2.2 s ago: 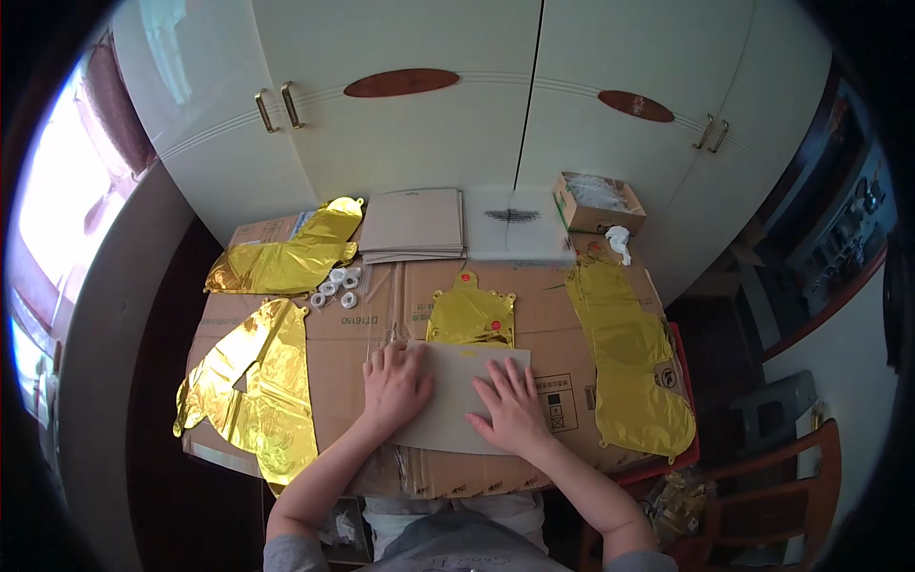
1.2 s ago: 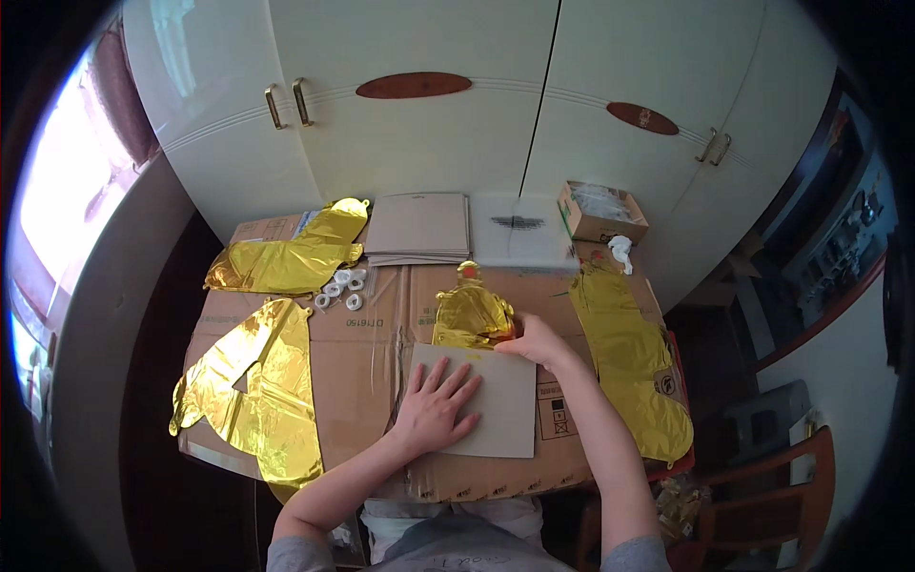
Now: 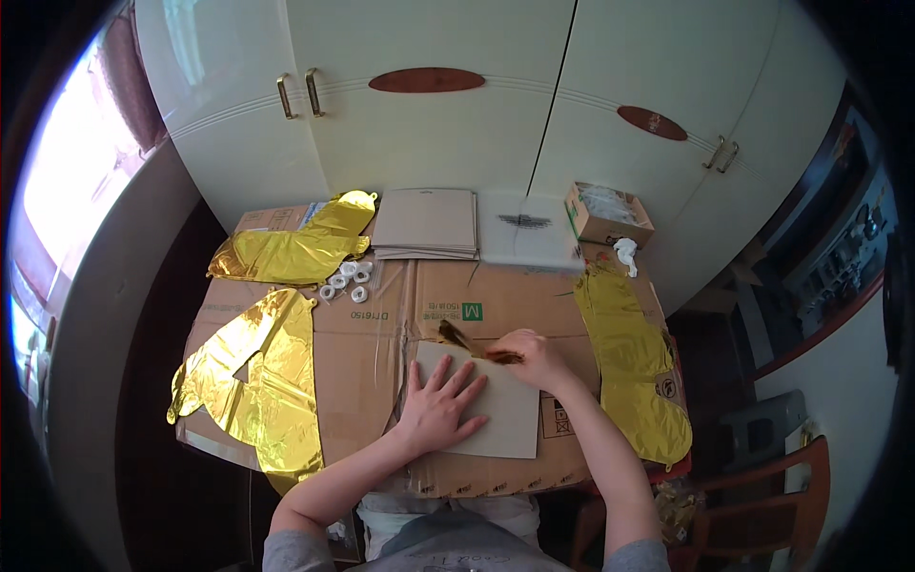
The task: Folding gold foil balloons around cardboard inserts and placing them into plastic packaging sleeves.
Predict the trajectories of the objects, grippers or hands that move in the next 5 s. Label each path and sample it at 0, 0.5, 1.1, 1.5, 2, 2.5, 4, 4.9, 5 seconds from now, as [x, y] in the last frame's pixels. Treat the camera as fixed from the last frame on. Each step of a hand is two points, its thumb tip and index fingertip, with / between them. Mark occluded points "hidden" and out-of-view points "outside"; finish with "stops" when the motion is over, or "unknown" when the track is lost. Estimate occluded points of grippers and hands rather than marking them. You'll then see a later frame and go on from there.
small gold foil balloon: [473, 345] [473, 377] [474, 380] [483, 376] [478, 381] [476, 385] [480, 434] [472, 436] [471, 436]
grey cardboard insert: [476, 400] [476, 400] [476, 400] [476, 400] [476, 400] [471, 407] [477, 456] stops
left hand: [483, 419]/[480, 377] [478, 422]/[474, 384] [436, 367]/[434, 348] [473, 378]/[476, 342] [475, 383]/[476, 343] [465, 383]/[455, 336] [495, 474]/[480, 410] unknown
right hand: [503, 360]/[494, 349] [500, 388]/[491, 383] [496, 396]/[490, 383] [495, 398]/[491, 384] [482, 379]/[493, 343] [496, 390]/[515, 352] [503, 446]/[512, 395] [502, 454]/[505, 420] [502, 455]/[505, 421]

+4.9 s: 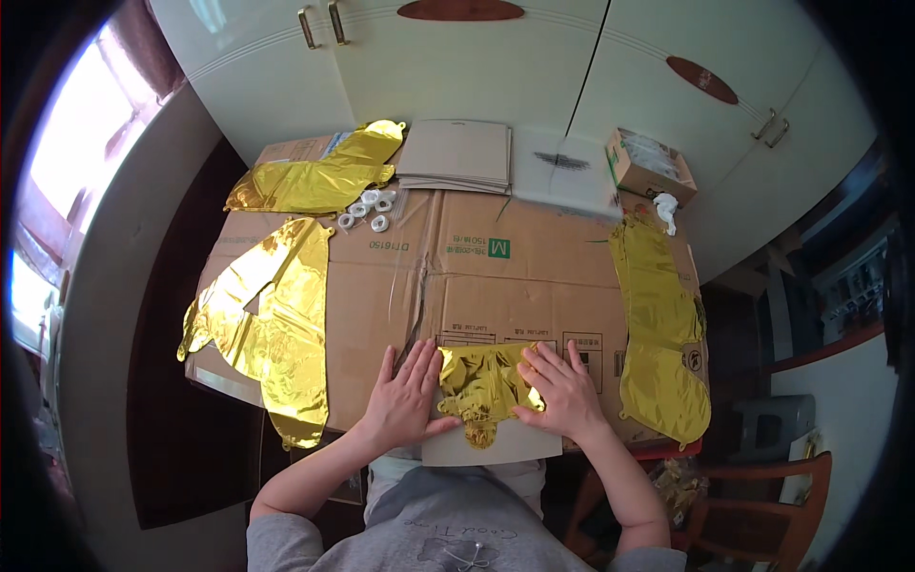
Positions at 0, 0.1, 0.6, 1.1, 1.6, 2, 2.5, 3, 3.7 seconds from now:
right hand: [516, 405]/[524, 369] [515, 407]/[523, 370] [515, 412]/[522, 375] [527, 468]/[521, 406] stops

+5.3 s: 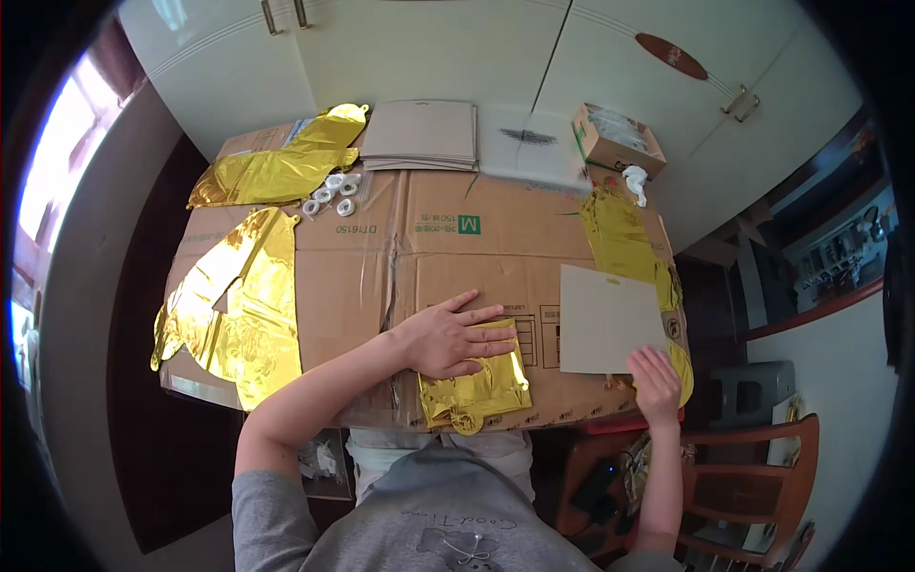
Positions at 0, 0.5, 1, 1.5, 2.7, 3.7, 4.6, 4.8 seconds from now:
small gold foil balloon: [475, 379] [464, 381] [463, 379] [464, 378] [474, 376] [480, 404] [445, 343] [436, 344]
left hand: [480, 370]/[512, 345] [479, 366]/[513, 333] [478, 365]/[513, 334] [480, 365]/[514, 336] [478, 386]/[512, 374] [488, 420]/[511, 364] [409, 324]/[419, 319] [399, 327]/[410, 324]
right hand: [645, 372]/[640, 359] [468, 422]/[473, 379] [468, 388]/[475, 373] [472, 389]/[472, 385] [464, 428]/[462, 403] [482, 440]/[476, 423] [579, 317]/[596, 270] [588, 331]/[601, 264]

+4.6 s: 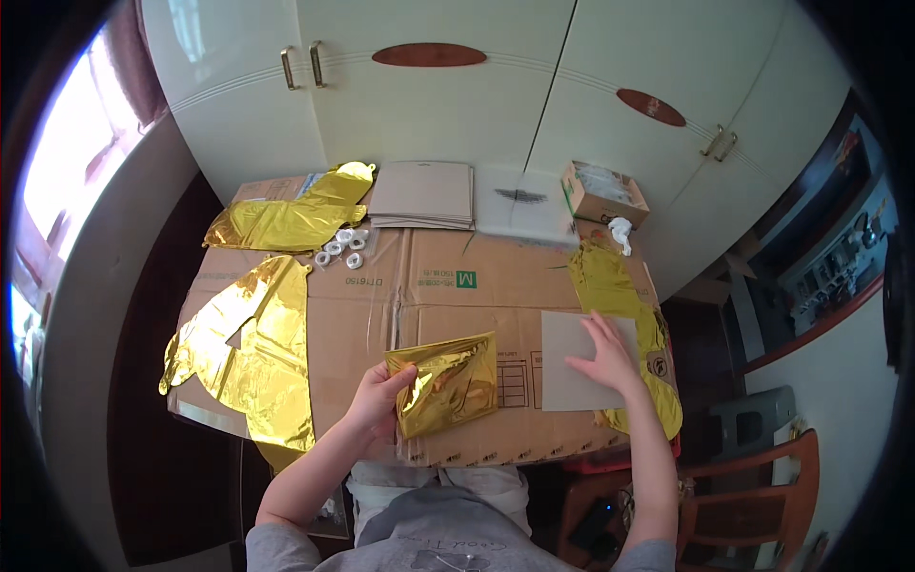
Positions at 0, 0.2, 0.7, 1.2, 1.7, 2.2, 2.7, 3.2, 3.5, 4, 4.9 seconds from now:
small gold foil balloon: [445, 385] [436, 386] [444, 348] [469, 360] [482, 361] [477, 384] [467, 393] [400, 415] [381, 421] [385, 407] [383, 416]
grey cardboard insert: [589, 360] [587, 361] [555, 349] [487, 365] [492, 365] [480, 386] [473, 393] [414, 414] [392, 417] [396, 400] [397, 413]
clear plastic sleeve with printed warning: [522, 206] [522, 206] [522, 206] [522, 206] [522, 206] [522, 206] [522, 206] [522, 206] [522, 206] [522, 206] [515, 238]
left hand: [411, 367]/[421, 363] [403, 370]/[412, 367] [402, 349]/[411, 339] [425, 375]/[435, 363] [431, 389]/[436, 371] [435, 391]/[442, 374] [432, 407]/[440, 392] [381, 434]/[384, 411] [364, 444]/[362, 419] [366, 429]/[364, 408] [367, 438]/[368, 415]
right hand: [570, 361]/[585, 317] [578, 373]/[589, 311] [576, 326]/[580, 318] [522, 368]/[523, 351] [515, 373]/[520, 357] [510, 383]/[513, 364] [514, 378]/[507, 372] [518, 259]/[518, 236] [537, 228]/[537, 219] [629, 237]/[630, 240] [506, 279]/[513, 278]

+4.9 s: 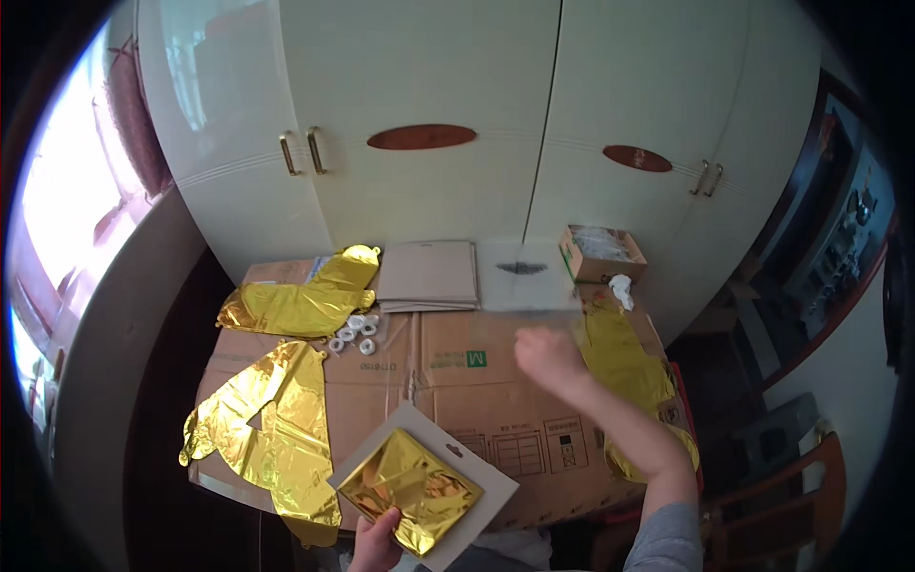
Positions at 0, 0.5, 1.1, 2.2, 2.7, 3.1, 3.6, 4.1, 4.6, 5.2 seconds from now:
small gold foil balloon: [409, 489] [392, 470] [402, 463] [444, 476] [443, 470] [439, 463] [445, 452] [448, 462] [455, 459] [468, 456]
grey cardboard insert: [422, 486] [401, 465] [409, 459] [451, 473] [448, 466] [444, 460] [457, 447] [459, 457] [460, 453] [469, 454]
clear plastic sleeve with printed warning: [526, 312] [526, 387] [524, 390] [514, 403] [497, 398] [483, 407] [477, 413] [464, 439] [463, 446] [467, 454]
left hand: [394, 510]/[393, 489] [384, 489]/[385, 474] [397, 483]/[398, 472] [436, 493]/[440, 480] [435, 487]/[441, 474] [436, 480]/[441, 465] [442, 467]/[447, 453] [442, 483]/[449, 469] [448, 481]/[454, 466] [453, 502]/[464, 494]
right hand: [520, 353]/[527, 351] [515, 425]/[516, 414] [516, 431]/[516, 431] [478, 423]/[483, 422] [464, 419]/[467, 417] [462, 430]/[462, 427] [456, 445]/[458, 443] [454, 471]/[456, 466] [455, 480]/[456, 476] [466, 484]/[469, 481]

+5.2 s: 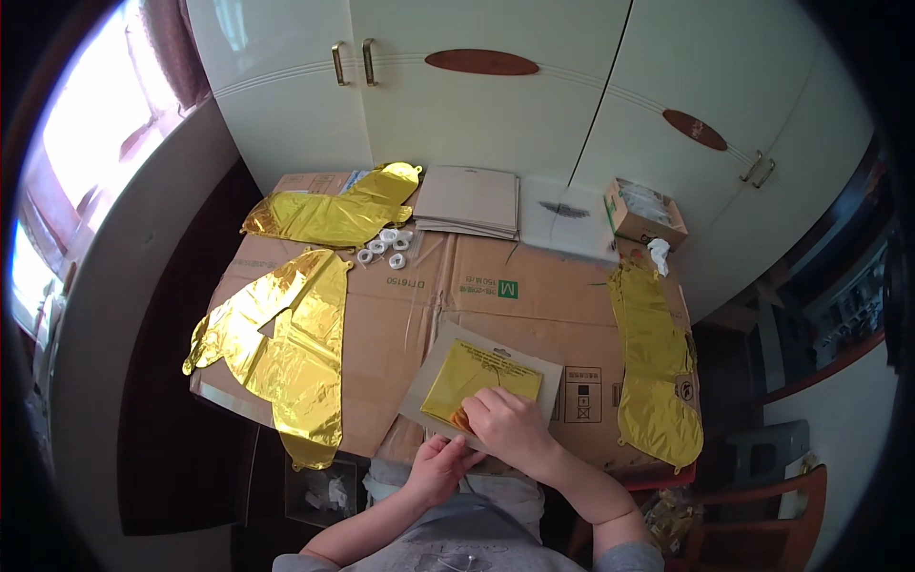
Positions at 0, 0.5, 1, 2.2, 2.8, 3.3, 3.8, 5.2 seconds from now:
small gold foil balloon: [480, 389] [487, 381] [494, 372] [484, 359] [495, 334] [496, 331] [496, 337] [513, 362]
grey cardboard insert: [482, 388] [487, 378] [494, 370] [484, 356] [494, 337] [496, 331] [496, 335] [513, 360]
clear plastic sleeve with printed warning: [482, 386] [487, 379] [494, 372] [484, 359] [494, 338] [496, 334] [496, 338] [512, 363]
small white ribbon roll: [397, 260] [397, 260] [397, 260] [397, 260] [383, 259] [483, 357] hidden hidden
left hand: [457, 437]/[469, 430] [464, 425]/[463, 429] [463, 430]/[478, 433] [458, 416]/[469, 400] [383, 260]/[380, 260] [467, 380]/[468, 373] [499, 411]/[490, 372] [416, 251]/[416, 248]
right hand: [475, 418]/[478, 415] [474, 423]/[475, 416] [483, 424]/[481, 408] [495, 405]/[492, 391] [524, 362]/[522, 362] [517, 360]/[517, 360] [506, 373]/[509, 368] [485, 407]/[484, 383]

